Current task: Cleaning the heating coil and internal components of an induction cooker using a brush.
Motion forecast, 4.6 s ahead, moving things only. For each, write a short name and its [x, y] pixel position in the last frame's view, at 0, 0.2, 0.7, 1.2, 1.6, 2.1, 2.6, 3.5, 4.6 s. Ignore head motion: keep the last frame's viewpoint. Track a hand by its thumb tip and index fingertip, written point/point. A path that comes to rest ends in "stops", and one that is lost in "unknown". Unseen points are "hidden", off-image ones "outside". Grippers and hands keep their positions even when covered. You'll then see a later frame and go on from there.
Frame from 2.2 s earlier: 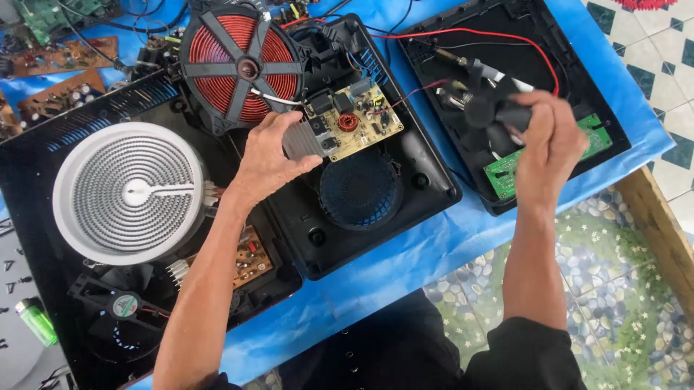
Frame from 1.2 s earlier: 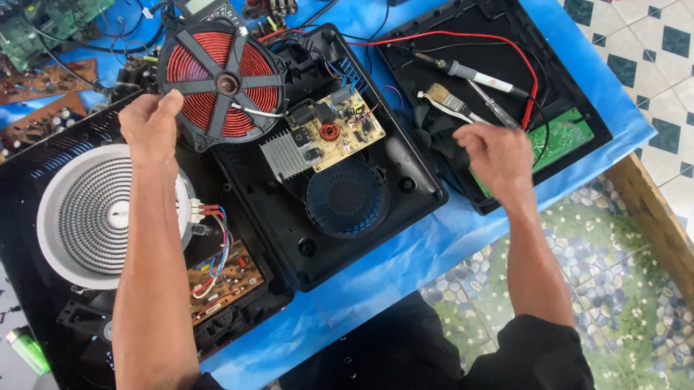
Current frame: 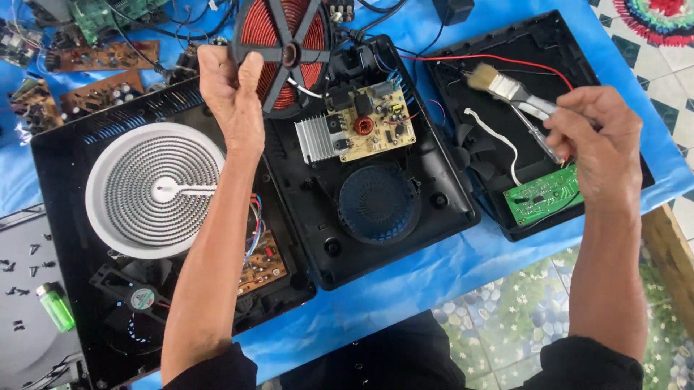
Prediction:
round copper induction coil in black frame: [284, 54] [296, 47] [283, 60] [294, 55] [289, 56] [334, 63] [366, 103] [366, 119] [361, 114]
yellow circuit board with aluminium heatsink: [359, 127] [359, 127] [379, 134] [392, 134] [384, 138] [441, 134] [465, 148] [469, 141] [469, 141]
paintbrush with grey and black handle: [528, 101] [519, 95] [503, 88] [447, 80] [398, 78] [448, 62] [459, 87] [510, 70] [382, 86]
left hand: [252, 55]/[233, 76] [276, 54]/[255, 74] [241, 69]/[233, 96] [245, 73]/[236, 95] [229, 76]/[220, 100] [288, 83]/[277, 102] [345, 135]/[325, 113] [345, 150]/[335, 130] [351, 146]/[331, 119]
right hand: [557, 109]/[562, 102] [553, 110]/[551, 97] [552, 77]/[541, 74] [429, 97]/[421, 72] [388, 115]/[385, 93] [437, 93]/[447, 99] [448, 116]/[442, 108] [557, 61]/[534, 66] [384, 83]/[375, 89]

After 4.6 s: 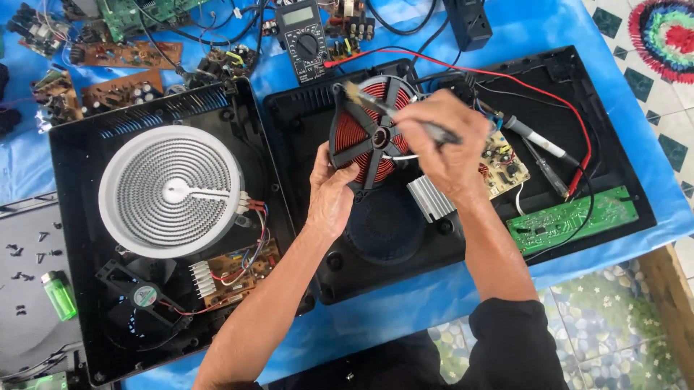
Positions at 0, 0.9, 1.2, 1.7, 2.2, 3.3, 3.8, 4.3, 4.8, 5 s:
paintbrush with grey and black handle: [401, 116] [425, 136] [412, 114] [420, 144] [421, 141] [417, 131] [403, 172] [439, 139] [404, 163] [429, 148]
left hand: [364, 165]/[347, 138] [366, 166]/[353, 134] [366, 168]/[354, 135] [363, 166]/[350, 136] [365, 166]/[352, 137] [364, 165]/[350, 136] [374, 188]/[359, 131] [367, 188]/[358, 126] [359, 189]/[355, 127] [361, 189]/[355, 129]
right hand: [403, 113]/[395, 117] [414, 123]/[406, 131] [423, 111]/[404, 108] [409, 131]/[407, 148] [410, 126]/[400, 147] [416, 132]/[406, 149] [394, 167]/[396, 186] [426, 133]/[426, 150] [394, 160]/[393, 171] [416, 138]/[418, 155]

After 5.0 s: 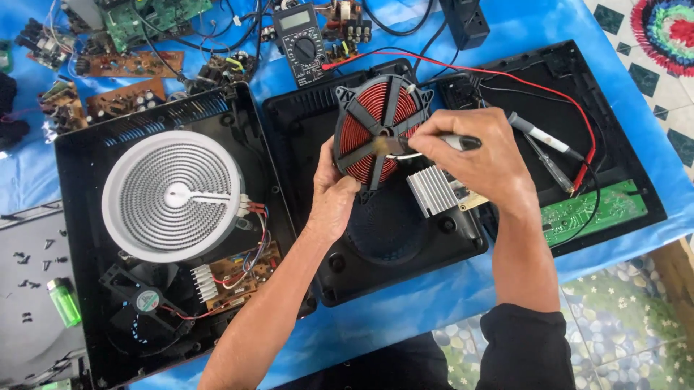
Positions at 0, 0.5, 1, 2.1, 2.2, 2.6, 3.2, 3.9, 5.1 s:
paintbrush with grey and black handle: [425, 144] [412, 171] [433, 145] [435, 155] [439, 152] [471, 103] [452, 122] [433, 146] [442, 104]
left hand: [360, 189]/[352, 130] [356, 167]/[349, 132] [357, 154]/[352, 129] [352, 155]/[345, 131] [350, 155]/[343, 132] [350, 154]/[341, 131] [347, 159]/[342, 134] stops
right hand: [411, 135]/[413, 152] [403, 171]/[394, 172] [416, 153]/[412, 155] [413, 157]/[420, 168] [427, 152]/[436, 166] [453, 101]/[459, 111] [453, 113]/[447, 117] [425, 157]/[418, 156] [431, 110]/[434, 105]

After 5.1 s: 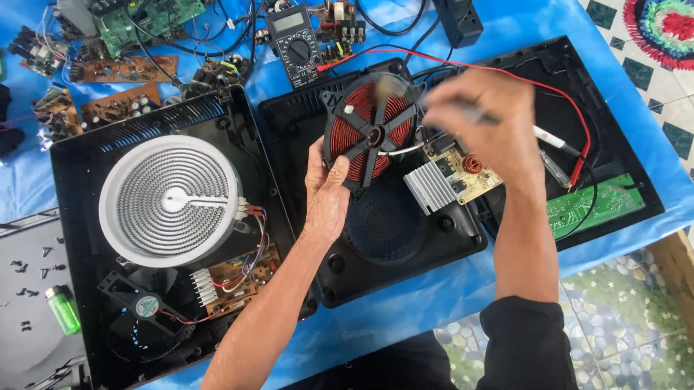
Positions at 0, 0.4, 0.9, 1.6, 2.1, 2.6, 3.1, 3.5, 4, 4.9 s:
paintbrush with grey and black handle: [436, 101] [425, 96] [458, 94] [436, 113] [480, 75] [405, 164] [373, 132] [377, 135] [399, 153] [411, 159]
left hand: [344, 160]/[339, 134] [340, 161]/[335, 136] [341, 160]/[336, 134] [338, 159]/[335, 134] [336, 157]/[336, 134] [320, 152]/[330, 130] [322, 155]/[334, 133] [323, 155]/[336, 132] [323, 154]/[336, 131] [328, 149]/[339, 125]
right hand: [425, 107]/[428, 102] [424, 92]/[422, 96] [447, 83]/[450, 94] [427, 105]/[427, 114] [480, 60]/[473, 71] [395, 168]/[396, 174] [366, 145]/[368, 136] [370, 151]/[371, 133] [384, 159]/[388, 161] [394, 156]/[404, 167]

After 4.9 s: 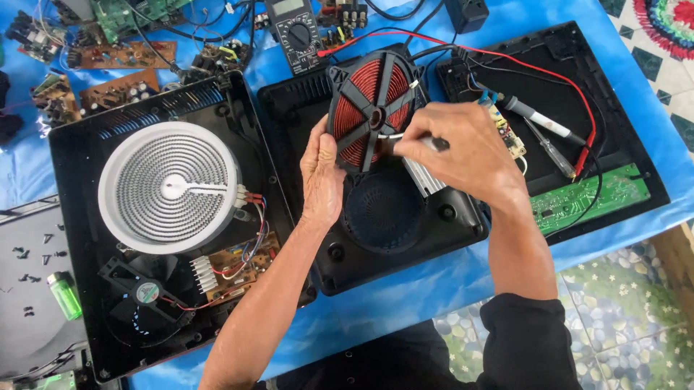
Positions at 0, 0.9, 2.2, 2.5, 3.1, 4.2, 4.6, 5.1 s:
round copper induction coil in black frame: [374, 114] [373, 112] [415, 156] stops
paintbrush with grey and black handle: [412, 144] [436, 116] [445, 94] [441, 64] [419, 108] [463, 111] [421, 105] [500, 105]
left hand: [328, 134]/[340, 110] [339, 141]/[336, 118] [420, 205]/[431, 199] [418, 206]/[432, 199] [418, 206]/[430, 199] [419, 208]/[433, 198] stops
right hand: [395, 141]/[405, 152] [422, 108]/[428, 123] [433, 82]/[436, 94] [432, 55]/[441, 65] [413, 98]/[415, 108] [445, 113]/[446, 128] [403, 104]/[402, 109] [475, 100]/[474, 109]

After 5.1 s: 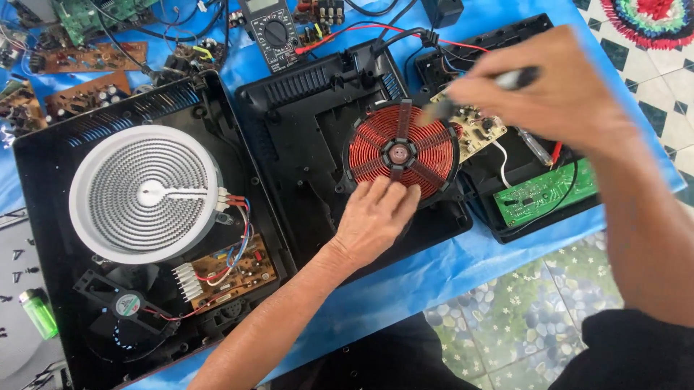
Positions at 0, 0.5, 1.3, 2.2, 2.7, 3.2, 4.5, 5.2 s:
paintbrush with grey and black handle: [477, 94] [467, 109] [496, 143] [456, 116] [451, 62] [407, 62] [388, 106] [385, 118]
left hand: [404, 196]/[416, 186] [413, 216]/[356, 138] [406, 215]/[353, 137] [404, 216]/[357, 137] [404, 216]/[357, 137] [404, 216]/[356, 136] [405, 217]/[347, 132] [321, 146]/[339, 130]
right hand: [452, 91]/[452, 100] [443, 105]/[447, 113] [474, 150]/[467, 146] [447, 132]/[449, 134] [435, 78]/[440, 68] [395, 80]/[398, 71] [373, 105]/[380, 110] [374, 123]/[378, 119]

